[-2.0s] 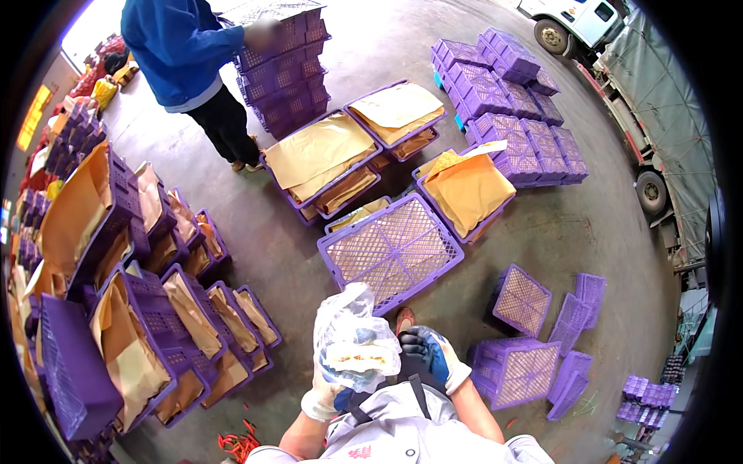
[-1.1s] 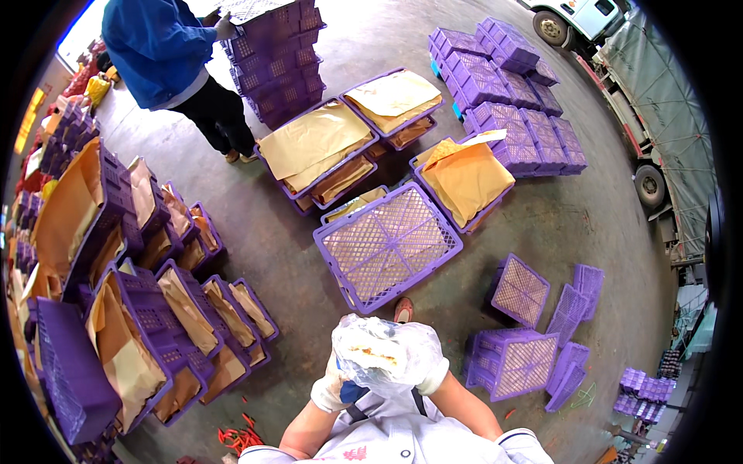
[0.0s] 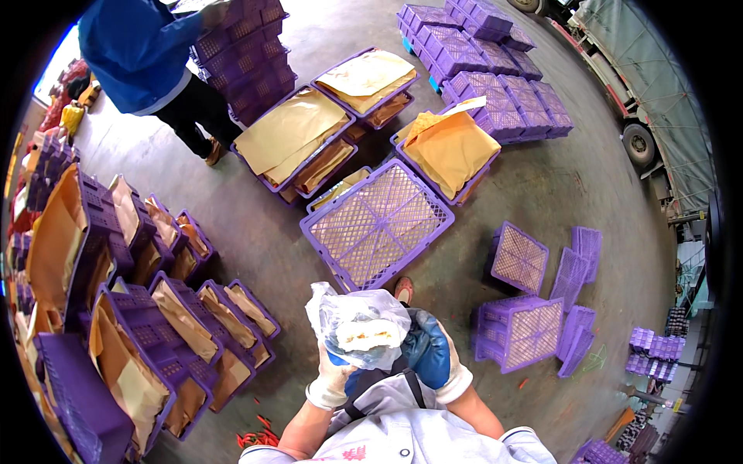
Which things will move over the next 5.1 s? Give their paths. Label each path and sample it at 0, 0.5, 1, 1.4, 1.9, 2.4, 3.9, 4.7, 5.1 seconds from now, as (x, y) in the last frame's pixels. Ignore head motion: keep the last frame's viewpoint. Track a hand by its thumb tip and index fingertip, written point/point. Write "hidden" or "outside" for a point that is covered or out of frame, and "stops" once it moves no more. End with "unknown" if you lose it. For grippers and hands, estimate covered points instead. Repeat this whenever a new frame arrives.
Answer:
steamed bun in a clear plastic bag: (363, 331) (377, 334) (377, 332) (377, 330) (351, 333) (365, 331) (325, 267) (304, 293) (326, 320)
purple plastic crate with lattice lid: (378, 223) (378, 223) (378, 223) (378, 223) (378, 223) (378, 223) (379, 225) (384, 261) (400, 324)
left hand: (365, 362)/(356, 313) (376, 369)/(366, 310) (375, 370)/(364, 307) (370, 354)/(370, 312) (333, 358)/(337, 322) (346, 338)/(353, 320) (325, 269)/(326, 264) (302, 298)/(301, 291) (321, 322)/(325, 320)
right hand: (426, 315)/(405, 311) (431, 326)/(409, 310) (417, 331)/(407, 329) (415, 331)/(405, 329) (431, 340)/(421, 337) (420, 354)/(411, 351) (433, 203)/(433, 204) (447, 258)/(446, 264) (463, 349)/(461, 350)

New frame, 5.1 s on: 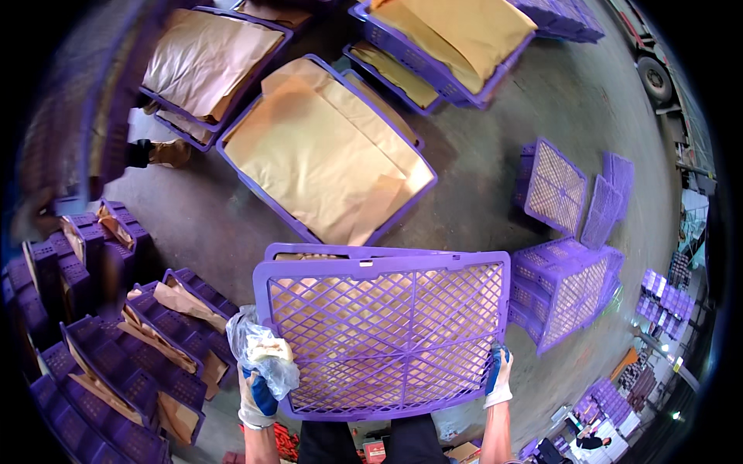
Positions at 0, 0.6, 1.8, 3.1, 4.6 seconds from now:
steamed bun in a clear plastic bag: (265, 351) (300, 341) (289, 317) (460, 226) (424, 213)
purple plastic crate with lattice lid: (397, 342) (401, 342) (408, 295) (416, 292) (417, 290)
left hand: (253, 364)/(265, 345) (294, 350)/(300, 338) (309, 305)/(305, 290) (455, 229)/(457, 221) (424, 217)/(423, 206)
right hand: (496, 344)/(492, 342) (474, 339)/(469, 342) (468, 310)/(476, 298) (472, 260)/(462, 266) (473, 288)/(482, 284)

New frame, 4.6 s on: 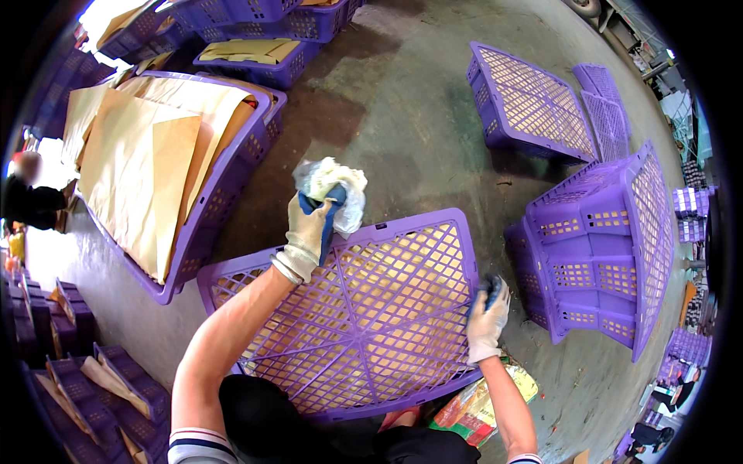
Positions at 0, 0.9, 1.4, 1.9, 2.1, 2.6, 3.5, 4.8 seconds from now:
steamed bun in a clear plastic bag: (333, 188) (327, 193) (325, 198) (316, 194) (300, 192) (258, 228) (271, 307) (265, 315)
purple plastic crate with lattice lid: (353, 327) (317, 326) (335, 328) (338, 327) (339, 326) (319, 325) (325, 355) (356, 359)
left hand: (332, 193)/(328, 178) (332, 213)/(323, 194) (330, 216)/(320, 199) (321, 209)/(313, 193) (297, 199)/(302, 185) (255, 246)/(247, 231) (281, 334)/(262, 307) (265, 339)/(261, 311)
right hand: (482, 291)/(495, 277) (399, 235)/(388, 205) (399, 243)/(391, 219) (385, 212)/(393, 215) (382, 210)/(400, 216) (306, 232)/(320, 235) (359, 262)/(355, 248) (386, 229)/(385, 229)

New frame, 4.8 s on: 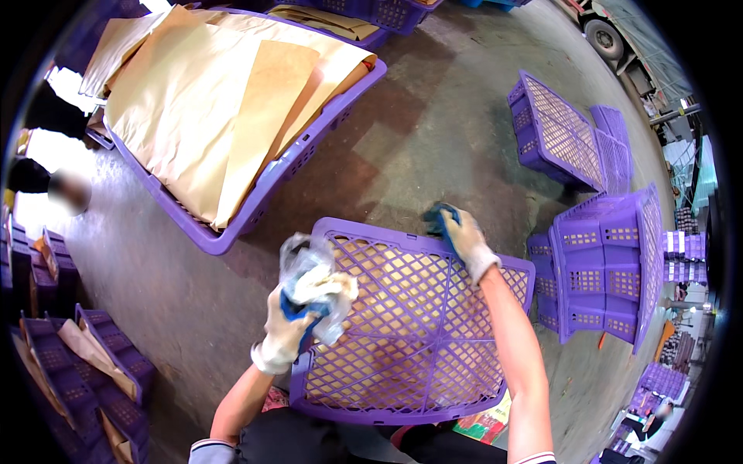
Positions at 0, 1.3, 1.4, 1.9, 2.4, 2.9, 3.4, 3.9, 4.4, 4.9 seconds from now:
steamed bun in a clear plastic bag: (319, 285) (395, 220) (384, 248) (348, 341) (346, 405) (338, 415) (325, 407) (334, 412) (371, 419) (373, 379)
purple plastic crate with lattice lid: (427, 333) (398, 342) (399, 344) (362, 379) (362, 379) (362, 379) (373, 342) (375, 342) (375, 340) (377, 336)
left hand: (320, 312)/(312, 281) (388, 254)/(396, 219) (376, 289)/(386, 246) (306, 345)/(345, 314) (326, 425)/(347, 366) (320, 426)/(338, 367) (327, 436)/(347, 379) (338, 449)/(364, 394) (343, 461)/(372, 407) (317, 371)/(369, 358)
right hand: (441, 216)/(435, 217) (473, 377)/(488, 357) (476, 369)/(495, 343) (380, 299)/(367, 290) (343, 364)/(331, 351) (417, 280)/(415, 247) (419, 238)/(415, 209) (418, 236)/(414, 209) (426, 239)/(417, 209) (418, 238)/(412, 210)

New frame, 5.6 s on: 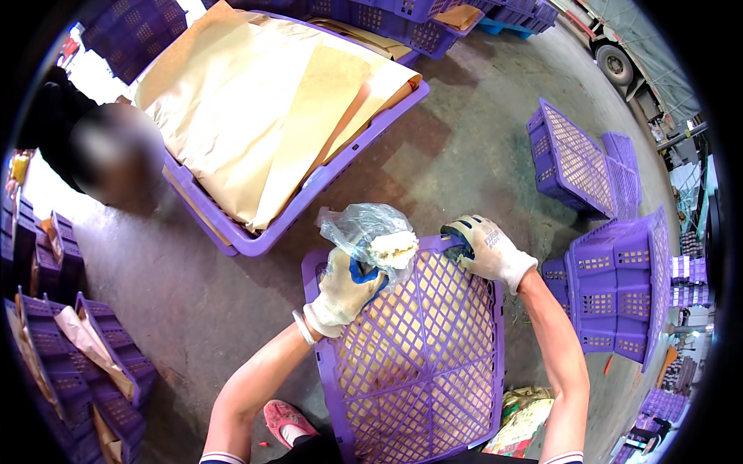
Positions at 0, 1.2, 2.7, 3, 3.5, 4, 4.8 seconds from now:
steamed bun in a clear plastic bag: (376, 241) (386, 231) (343, 274) (342, 313) (350, 331) (353, 335) (356, 342)
left hand: (385, 272)/(365, 240) (391, 255)/(382, 238) (350, 302)/(330, 271) (351, 346)/(334, 305) (359, 359)/(356, 328) (365, 368)/(361, 330) (369, 368)/(363, 333)
right hand: (465, 257)/(451, 230) (457, 240)/(450, 234) (425, 224)/(433, 227) (386, 250)/(378, 242) (392, 257)/(386, 240) (395, 255)/(386, 240) (395, 250)/(388, 242)

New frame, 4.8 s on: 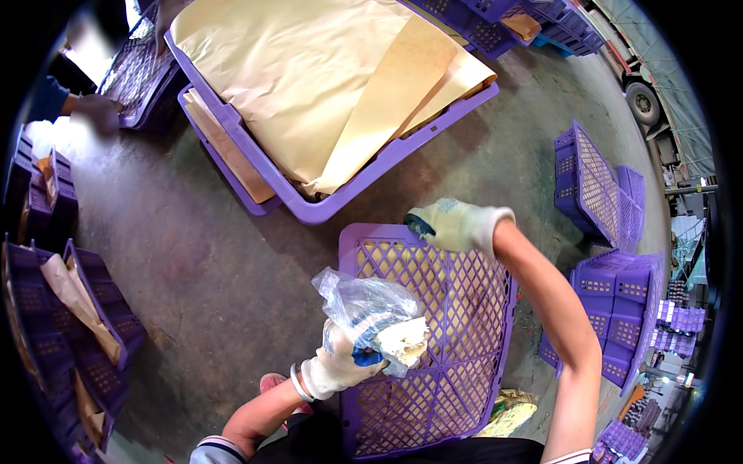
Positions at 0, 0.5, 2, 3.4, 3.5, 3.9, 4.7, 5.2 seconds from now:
steamed bun in a clear plastic bag: (381, 325) (344, 352) (346, 373) (391, 405) (380, 407) (325, 423) (390, 389) (313, 350)
left hand: (389, 353)/(391, 317) (361, 383)/(354, 347) (347, 394)/(342, 340) (360, 430)/(351, 374) (360, 426)/(347, 368) (360, 435)/(343, 368) (352, 459)/(338, 378) (319, 390)/(320, 357)
right hand: (427, 236)/(419, 226) (422, 241)/(418, 221) (399, 370)/(371, 352) (404, 327)/(392, 323) (403, 328)/(392, 325) (400, 334)/(389, 331) (409, 325)/(398, 323) (489, 224)/(489, 209)

